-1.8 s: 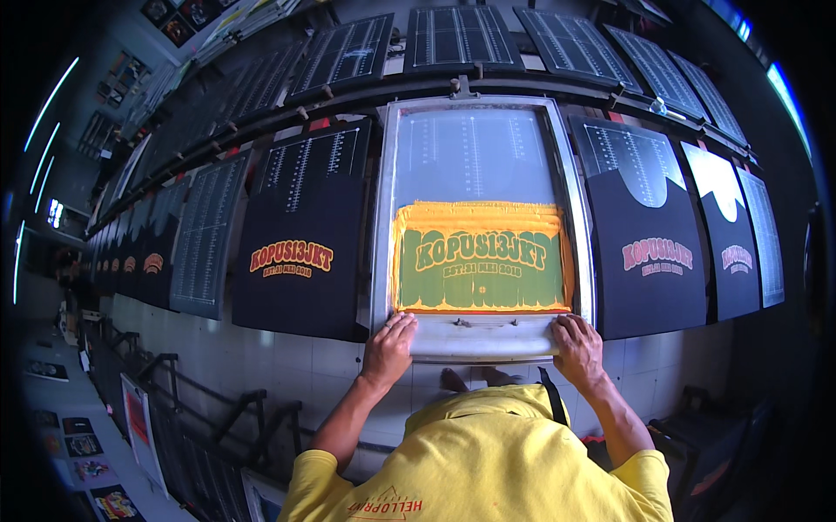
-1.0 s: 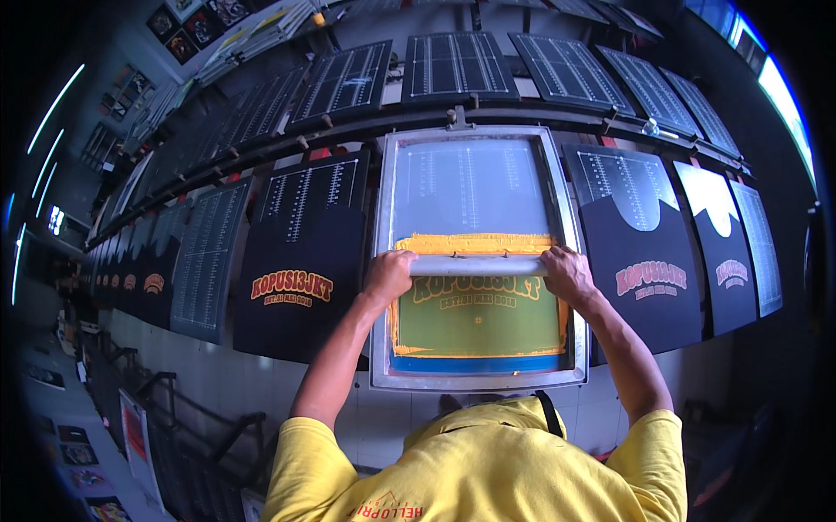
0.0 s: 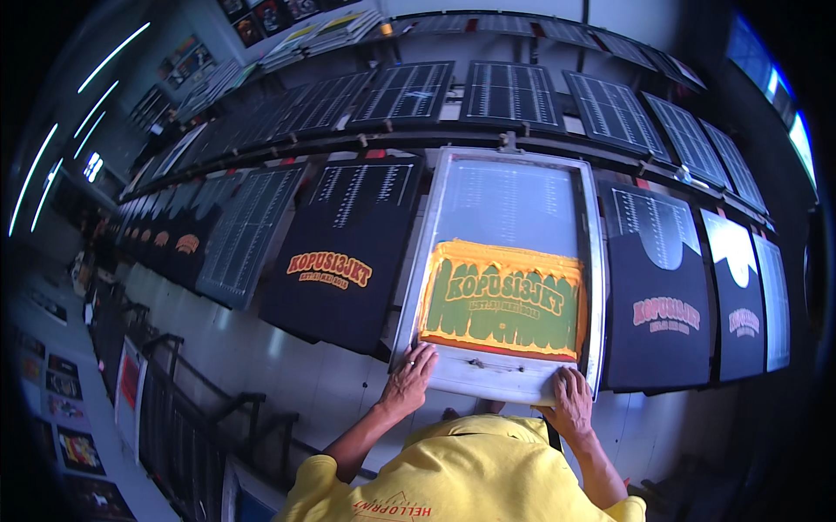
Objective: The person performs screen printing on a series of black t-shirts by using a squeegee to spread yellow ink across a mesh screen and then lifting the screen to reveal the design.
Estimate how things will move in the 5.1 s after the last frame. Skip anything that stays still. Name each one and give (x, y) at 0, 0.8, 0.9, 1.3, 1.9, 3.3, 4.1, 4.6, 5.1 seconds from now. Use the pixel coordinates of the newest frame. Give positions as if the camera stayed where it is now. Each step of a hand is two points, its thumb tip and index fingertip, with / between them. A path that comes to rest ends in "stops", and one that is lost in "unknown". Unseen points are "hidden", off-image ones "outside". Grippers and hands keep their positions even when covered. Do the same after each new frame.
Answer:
aluminium-framed mesh printing screen: (507, 265) (506, 258) (505, 258) (506, 257) (503, 259) (507, 261) (515, 261) (586, 272) (652, 288)
aluminium-handled squeegee: (491, 376) (493, 379) (493, 379) (493, 379) (493, 379) (487, 381) (484, 381) (561, 399) (630, 395)
left hand: (420, 377)/(434, 355) (406, 327)/(395, 318) (406, 326)/(395, 320) (407, 327)/(394, 319) (401, 326)/(394, 320) (393, 328)/(390, 321) (380, 314)/(384, 328) (451, 348)/(455, 353) (562, 354)/(552, 367)
right hand: (539, 408)/(558, 374) (601, 354)/(602, 343) (600, 354)/(601, 342) (600, 354)/(602, 343) (599, 354)/(601, 343) (597, 355)/(598, 345) (594, 349)/(593, 343) (656, 355)/(654, 345) (703, 362)/(700, 354)

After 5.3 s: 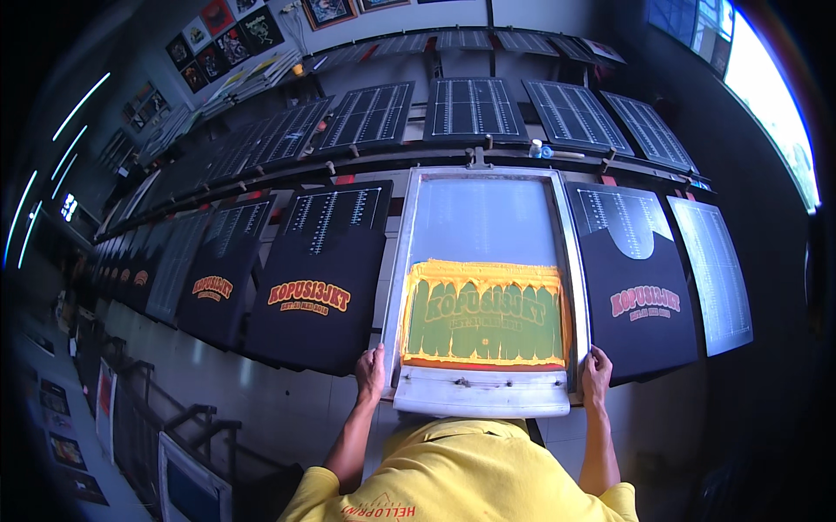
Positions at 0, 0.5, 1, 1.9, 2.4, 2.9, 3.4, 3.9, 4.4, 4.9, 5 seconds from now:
aluminium-handled squeegee: (482, 391) (484, 387) (484, 390) (482, 382) (487, 364) (495, 293) (493, 268) (488, 363) (484, 370) stops
left hand: (378, 344)/(380, 362) (382, 342)/(382, 361) (385, 345)/(383, 356) (385, 347)/(387, 339) (481, 409)/(490, 410) (483, 398)/(485, 419) (485, 402)/(479, 422) (486, 401)/(482, 420) (426, 388)/(428, 359) (416, 378)/(426, 359) (415, 376)/(426, 358)
right hand: (590, 353)/(589, 346) (592, 346)/(590, 339) (588, 346)/(587, 340) (555, 367)/(552, 353) (521, 381)/(511, 358) (521, 302)/(518, 290) (518, 279)/(514, 267) (521, 367)/(516, 359) (518, 375)/(510, 361) (555, 375)/(549, 362) (555, 379)/(550, 362)

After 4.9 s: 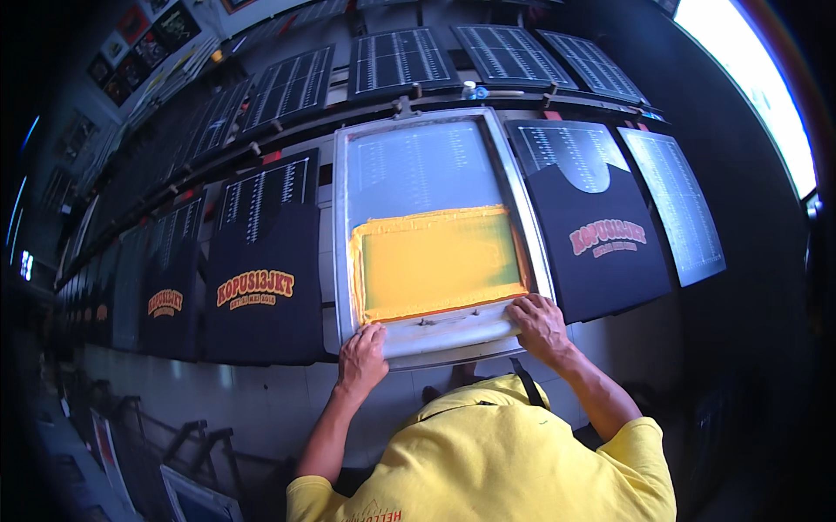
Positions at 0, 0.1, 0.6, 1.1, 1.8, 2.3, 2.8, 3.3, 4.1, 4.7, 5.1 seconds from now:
aluminium-handled squeegee: (449, 330) (447, 329) (443, 313) (432, 248) (436, 298) (432, 244) (444, 328) (428, 241) (447, 346) stops
left hand: (377, 352)/(382, 330) (375, 350)/(382, 329) (373, 316)/(378, 307) (358, 258)/(370, 245) (365, 300)/(373, 289) (358, 256)/(369, 244) (371, 336)/(376, 324) (358, 251)/(370, 239) (383, 371)/(385, 342) (349, 326)/(339, 322) (346, 325)/(339, 324)
right hand: (522, 325)/(513, 312) (522, 328)/(514, 312) (512, 306)/(509, 293) (505, 243)/(498, 235) (514, 292)/(505, 279) (505, 243)/(500, 235) (521, 324)/(510, 305) (500, 235)/(496, 229) (508, 371)/(514, 330) (549, 290)/(552, 283) (551, 287)/(549, 281)

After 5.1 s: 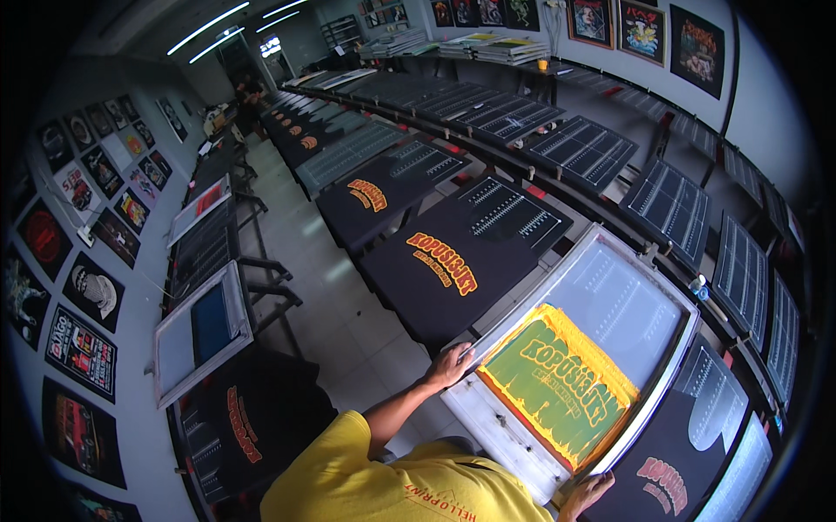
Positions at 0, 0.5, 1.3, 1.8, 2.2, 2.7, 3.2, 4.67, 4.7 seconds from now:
aluminium-handled squeegee: (506, 437) (505, 440) (502, 438) (505, 442) (506, 435) (509, 438) (508, 438) (539, 411) (545, 404)
left hand: (473, 350)/(468, 344) (468, 348)/(467, 340) (461, 332)/(449, 346) (467, 350)/(456, 361) (476, 351)/(464, 356) (478, 351)/(470, 354) (473, 350)/(469, 355) (500, 446)/(501, 460) (501, 446)/(501, 461)
right hand: (600, 476)/(603, 471) (599, 478)/(603, 473) (599, 473)/(604, 468) (602, 481)/(608, 475) (603, 484)/(609, 478) (606, 483)/(611, 477) (604, 482)/(608, 477) (554, 441)/(562, 428) (559, 435)/(568, 423)

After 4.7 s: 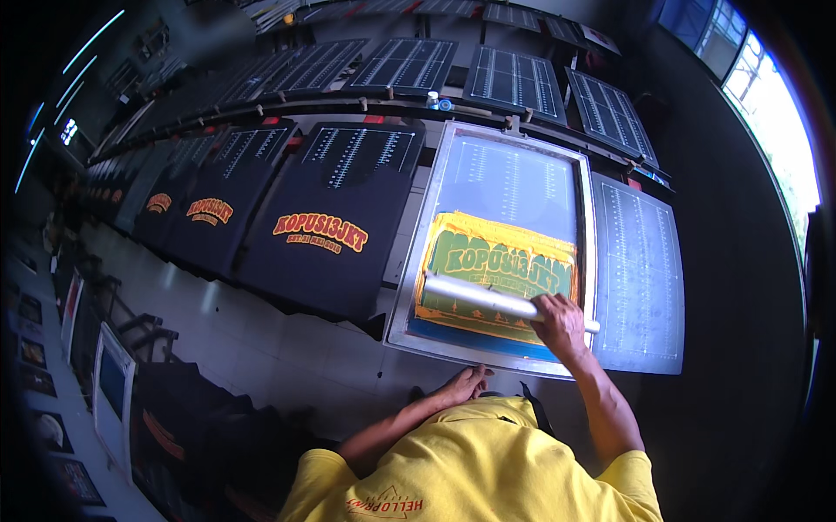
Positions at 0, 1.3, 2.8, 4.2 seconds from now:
aluminium-handled squeegee: (504, 303) (500, 336) (492, 345) (488, 352)
left hand: (484, 364)/(491, 377) (480, 375)/(472, 381) (424, 329)/(432, 319) (419, 348)/(432, 327)
right hand: (534, 320)/(536, 306) (531, 348)/(527, 336) (556, 360)/(556, 342) (535, 385)/(551, 351)

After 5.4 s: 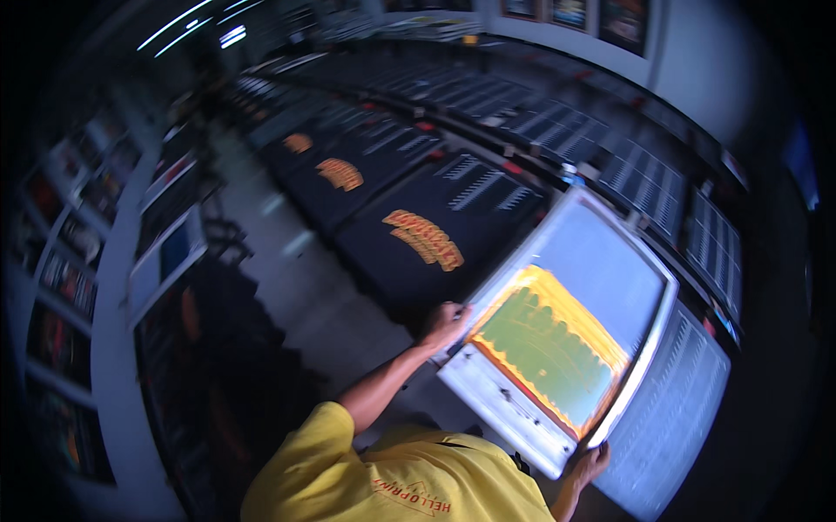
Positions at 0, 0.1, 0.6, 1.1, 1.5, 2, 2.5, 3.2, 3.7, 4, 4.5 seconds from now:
aluminium-framed mesh printing screen: (572, 321) (567, 323) (522, 285) (289, 437) (179, 474) outside outside outside outside outside outside
aluminium-handled squeegee: (507, 407) (513, 411) (505, 416) outside outside outside outside outside outside outside outside
left hand: (471, 308)/(462, 320) (476, 307)/(465, 320) (391, 330)/(386, 342) (253, 496)/(264, 483) outside outside unknown
right hand: (598, 445)/(603, 439) (604, 445)/(607, 438) (629, 397)/(646, 381) (620, 506)/(631, 488) (434, 439)/(429, 371) (306, 490)/(296, 483) outside outside outside outside outside

